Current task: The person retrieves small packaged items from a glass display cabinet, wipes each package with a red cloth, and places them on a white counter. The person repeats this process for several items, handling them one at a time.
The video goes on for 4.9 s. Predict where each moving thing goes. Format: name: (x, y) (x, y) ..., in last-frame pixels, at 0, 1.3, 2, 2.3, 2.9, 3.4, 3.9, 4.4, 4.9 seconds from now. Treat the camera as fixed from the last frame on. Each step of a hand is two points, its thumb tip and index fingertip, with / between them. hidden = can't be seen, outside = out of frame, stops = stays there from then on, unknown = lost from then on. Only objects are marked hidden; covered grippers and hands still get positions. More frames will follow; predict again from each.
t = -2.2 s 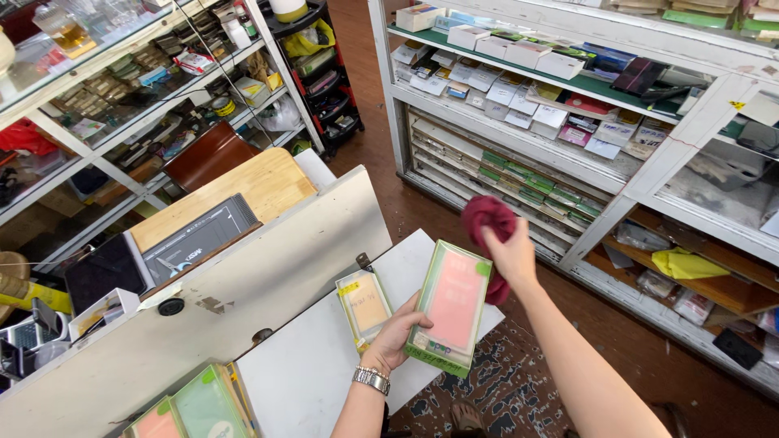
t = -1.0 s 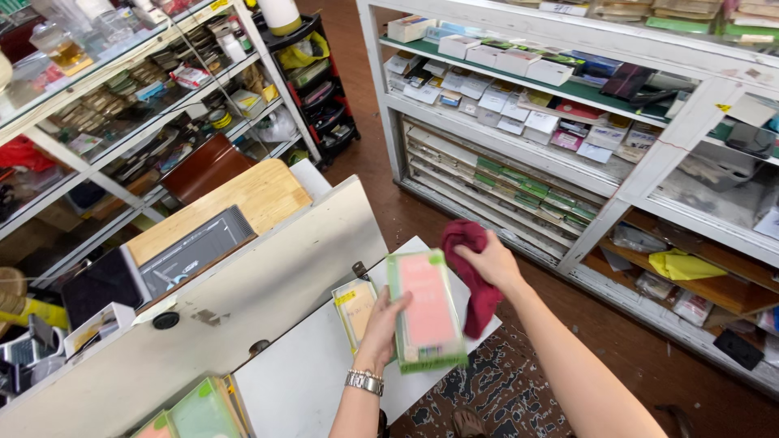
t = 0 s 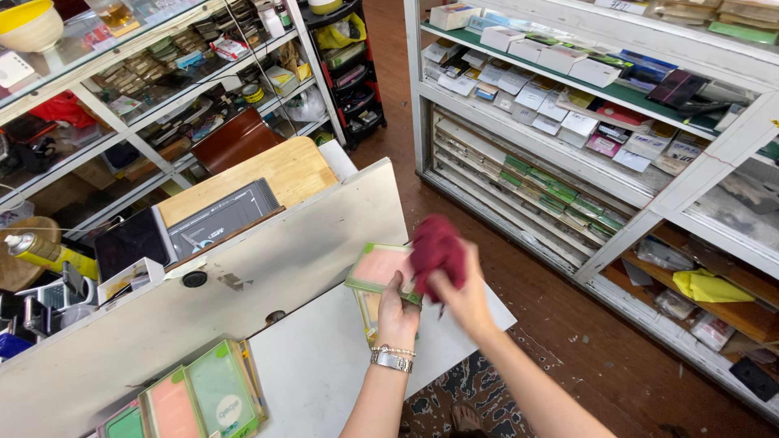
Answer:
dark red cloth: (436, 253) (438, 269) (465, 237) (475, 258) (425, 256) (405, 277) (432, 284) (404, 302) (399, 288)
pink phone case in green package: (387, 271) (418, 265) (444, 288) (435, 283) (411, 282) (392, 268) (385, 275) (379, 274) (401, 290)
left hand: (396, 272)/(407, 263) (418, 253)/(436, 250) (455, 291)/(439, 267) (448, 291)/(424, 267) (390, 262)/(409, 259) (378, 257)/(401, 253) (370, 266)/(381, 261) (374, 274)/(386, 270) (383, 272)/(394, 264)
right hand: (432, 273)/(450, 240) (443, 260)/(438, 248) (452, 240)/(464, 223) (478, 245)/(462, 247) (421, 286)/(431, 254) (411, 306)/(414, 267) (441, 311)/(438, 273) (420, 327)/(409, 295) (406, 316)/(401, 275)

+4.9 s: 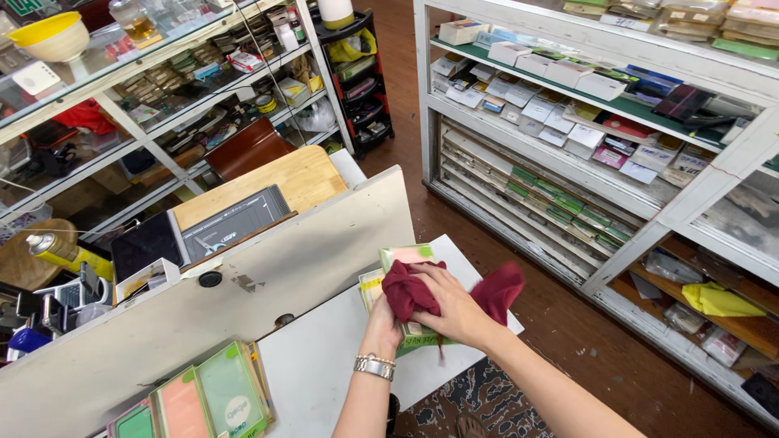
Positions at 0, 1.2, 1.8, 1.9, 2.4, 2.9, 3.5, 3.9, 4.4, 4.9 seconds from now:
dark red cloth: (411, 290) (426, 287) (430, 316) (427, 317) (390, 288) (435, 267) (463, 266) (445, 285) (452, 280) (405, 251)
pink phone case in green package: (413, 292) (329, 337) (322, 345) stops
peach phone case in clear package with yellow label: (371, 292) (371, 292) (375, 292) (374, 292) (367, 270) (371, 284) (377, 278) (393, 286) (379, 272) (404, 293)
left hand: (395, 274)/(406, 268) (331, 341)/(311, 334) (387, 314)/(381, 317) (387, 309)/(375, 312) (384, 282)/(396, 278) (373, 290)/(380, 283) (384, 291)/(392, 283) (390, 293)/(399, 284) (376, 282)/(389, 277) (402, 302)/(401, 283)
right hand: (418, 317)/(414, 277) (417, 269)/(420, 261) (423, 293)/(423, 301) (422, 292)/(419, 303) (395, 307)/(397, 274) (426, 281)/(436, 256) (451, 262)/(466, 245) (439, 257)/(448, 240) (448, 263)/(455, 252) (410, 272)/(410, 238)

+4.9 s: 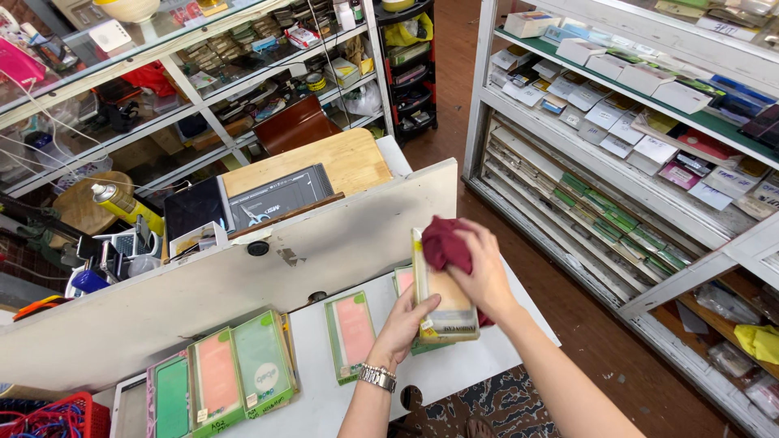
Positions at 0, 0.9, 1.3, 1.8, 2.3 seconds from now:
dark red cloth: (447, 246) (481, 266) (481, 302) (482, 308) (470, 328)
peach phone case in clear package with yellow label: (444, 290) (408, 273) (380, 313) (364, 328) (361, 331)
left hand: (437, 297)/(438, 277) (404, 286)/(404, 273) (375, 314)/(372, 305) (360, 331)/(335, 320) (420, 316)/(405, 318)
right hand: (449, 268)/(454, 233) (476, 251)/(485, 242) (474, 286)/(480, 279) (475, 293)/(478, 285) (462, 312)/(466, 308)

